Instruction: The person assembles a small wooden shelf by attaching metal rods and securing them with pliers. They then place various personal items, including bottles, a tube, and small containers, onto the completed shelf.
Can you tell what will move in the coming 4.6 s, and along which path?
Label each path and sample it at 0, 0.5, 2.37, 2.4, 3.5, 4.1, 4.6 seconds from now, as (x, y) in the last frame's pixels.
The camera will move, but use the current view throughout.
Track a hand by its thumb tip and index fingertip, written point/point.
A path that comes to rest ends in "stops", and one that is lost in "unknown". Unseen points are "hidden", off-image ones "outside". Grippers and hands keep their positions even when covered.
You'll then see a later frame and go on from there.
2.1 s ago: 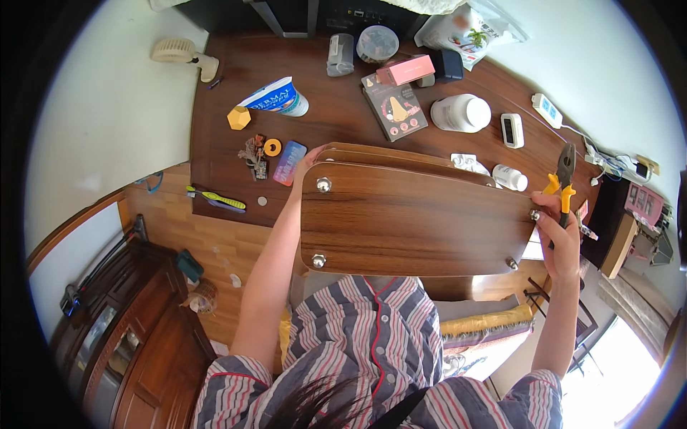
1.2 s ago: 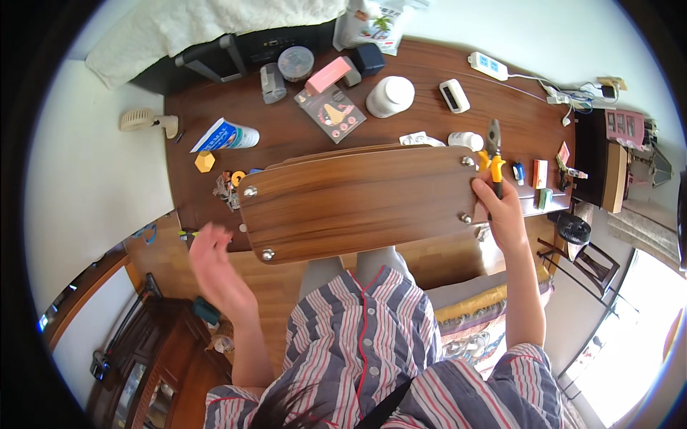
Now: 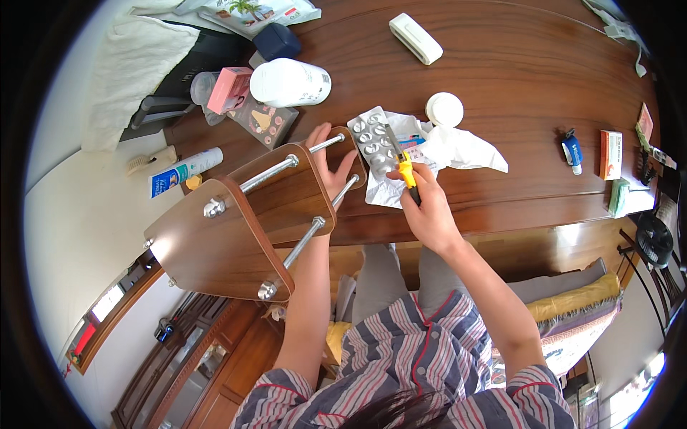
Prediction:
three-tier wooden shelf with metal rods: (245, 220) (256, 234) (225, 265) (224, 265) (222, 261) (221, 261) (219, 257)
pliers with yellow and black handles: (404, 165) (395, 175) (324, 211) (324, 211) (325, 216) (322, 218) (322, 221)
left hand: (346, 151)/(328, 129) (346, 151)/(333, 147) (275, 252)/(276, 225) (275, 252)/(276, 225) (278, 258)/(280, 227) (274, 258)/(276, 228) (260, 281)/(261, 246)
right hand: (408, 192)/(393, 177) (407, 202)/(398, 182) (365, 209)/(319, 195) (365, 210)/(319, 196) (351, 215)/(337, 203) (349, 217)/(332, 207) (353, 219)/(336, 211)

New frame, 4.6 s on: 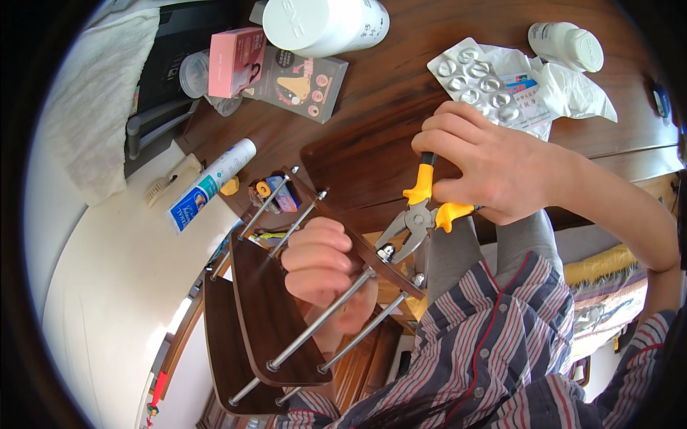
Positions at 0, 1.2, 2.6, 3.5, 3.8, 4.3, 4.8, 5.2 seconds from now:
three-tier wooden shelf with metal rods: (288, 310) (277, 300) (276, 305) (278, 307) (278, 307) (279, 309) (282, 320) (277, 329)
pliers with yellow and black handles: (427, 207) (443, 224) (447, 244) (452, 247) (454, 249) (474, 247) (401, 234) (469, 213)
left hand: (363, 337)/(349, 272) (277, 325)/(353, 322) (273, 348)/(350, 336) (287, 355)/(356, 335) (286, 356)/(353, 335) (243, 336)/(322, 329) (221, 306)/(299, 308) (235, 251)/(317, 255)
right hand: (470, 197)/(449, 190) (488, 219)/(464, 207) (487, 234)/(458, 218) (494, 233)/(463, 226) (488, 245)/(460, 233) (508, 250)/(488, 236) (418, 283)/(413, 261) (449, 267)/(454, 235)

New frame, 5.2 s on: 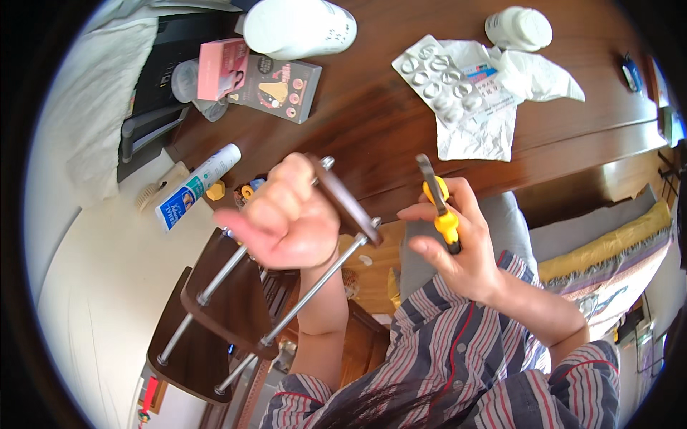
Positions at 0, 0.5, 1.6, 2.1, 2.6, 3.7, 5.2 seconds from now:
three-tier wooden shelf with metal rods: (245, 295) (289, 255) (316, 222) (325, 231) (330, 236) (409, 107) (344, 165)
pliers with yellow and black handles: (439, 204) (436, 163) (592, 163) (455, 290) (455, 290) (455, 290) hidden
left hand: (211, 225)/(279, 232) (372, 100)/(383, 136) (278, 250)/(281, 232) (221, 265)/(241, 241) (230, 271)/(250, 238) (338, 121)/(338, 111) (364, 176)/(377, 182)
right hand: (403, 244)/(407, 215) (425, 181)/(420, 167) (619, 121)/(628, 114) unknown

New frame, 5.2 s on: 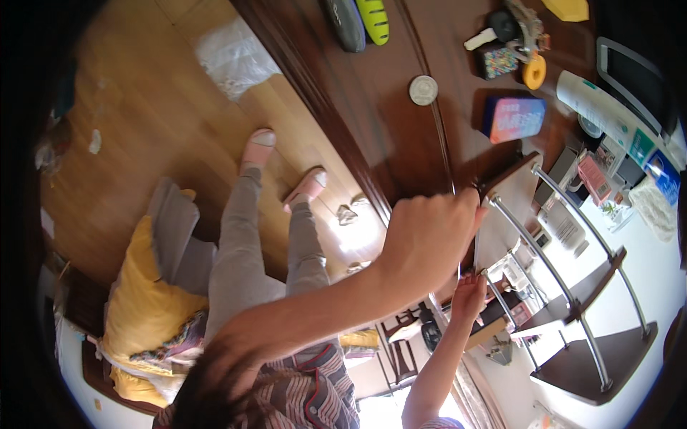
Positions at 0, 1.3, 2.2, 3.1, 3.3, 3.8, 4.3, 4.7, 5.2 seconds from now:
three-tier wooden shelf with metal rods: (556, 284) (566, 295) (569, 296) (569, 298) (568, 297) (569, 297) (567, 296) (557, 292) (560, 286)
left hand: (483, 215)/(461, 220) (486, 228)/(476, 209) (488, 227)/(473, 228) (489, 225)/(476, 211) (488, 227)/(476, 211) (491, 220)/(473, 216) (487, 219)/(471, 217) (478, 199)/(462, 192) (463, 198)/(443, 204)
right hand: (482, 277)/(481, 272) (484, 288)/(474, 281) (483, 285)/(472, 278) (483, 288)/(470, 275) (484, 286)/(471, 274) (483, 286)/(470, 276) (484, 286)/(479, 279) (482, 272)/(478, 267) (471, 256)/(467, 250)

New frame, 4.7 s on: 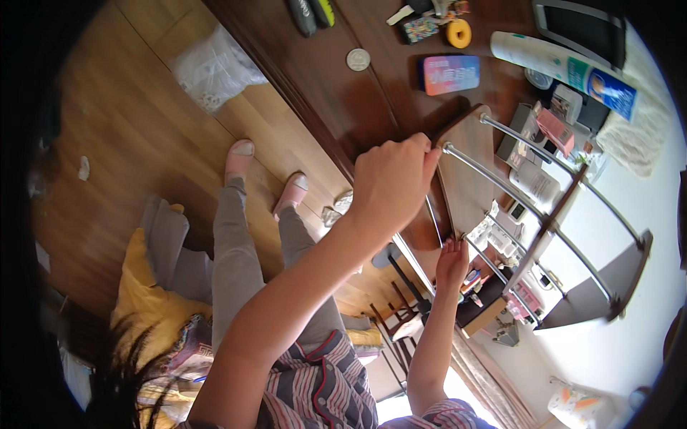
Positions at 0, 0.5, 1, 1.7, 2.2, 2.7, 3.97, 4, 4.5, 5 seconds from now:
three-tier wooden shelf with metal rods: (537, 234) (539, 228) (539, 228) (549, 237) (566, 243) (583, 255) (607, 213) (608, 211) (614, 204) (622, 193)
pliers with yellow and black handles: hidden (454, 272) (454, 272) (454, 272) (454, 272) (454, 272) (486, 260) (486, 261) (496, 263) (497, 264)
left hand: (435, 153)/(422, 153) (423, 158)/(408, 170) (475, 270)/(476, 250) (534, 285)/(533, 282) (553, 287)/(550, 282) (578, 306)/(572, 283) (615, 308)/(620, 297) (616, 308)/(621, 298) (617, 306)/(628, 303) (630, 309)/(639, 305)
right hand: (466, 243)/(461, 238) (452, 228)/(447, 222) (442, 220)/(436, 204) (461, 220)/(455, 216) (474, 227)/(469, 225) (489, 231)/(485, 231) (443, 264)/(467, 245) (443, 263)/(468, 246) (454, 253)/(475, 244) (457, 243)/(473, 243)

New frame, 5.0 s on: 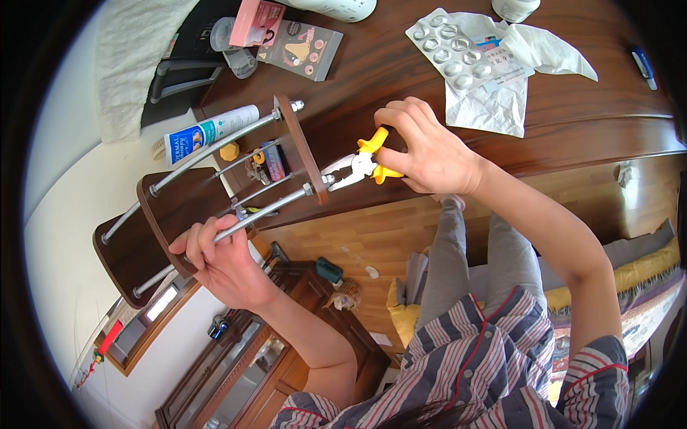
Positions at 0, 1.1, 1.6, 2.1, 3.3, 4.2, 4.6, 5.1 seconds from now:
three-tier wooden shelf with metal rods: (204, 202) (200, 201) (210, 198) (204, 209) (227, 188) (286, 147) (320, 118) (361, 79)
pliers with yellow and black handles: (372, 160) (370, 154) (583, 133) (599, 121) stops
left hand: (184, 258)/(169, 254) (178, 254)/(164, 255) (182, 253)/(173, 247) (195, 258)/(192, 239) (234, 228)/(253, 202) (420, 182)/(413, 133) (307, 182)/(306, 178) (320, 162)/(327, 161)
right hand: (392, 165)/(385, 154) (396, 153)/(384, 146) (572, 151)/(582, 139) (531, 110)/(535, 112) (454, 109)/(436, 105) (510, 108)/(491, 112) (482, 104)/(478, 98) (485, 42)/(486, 39)

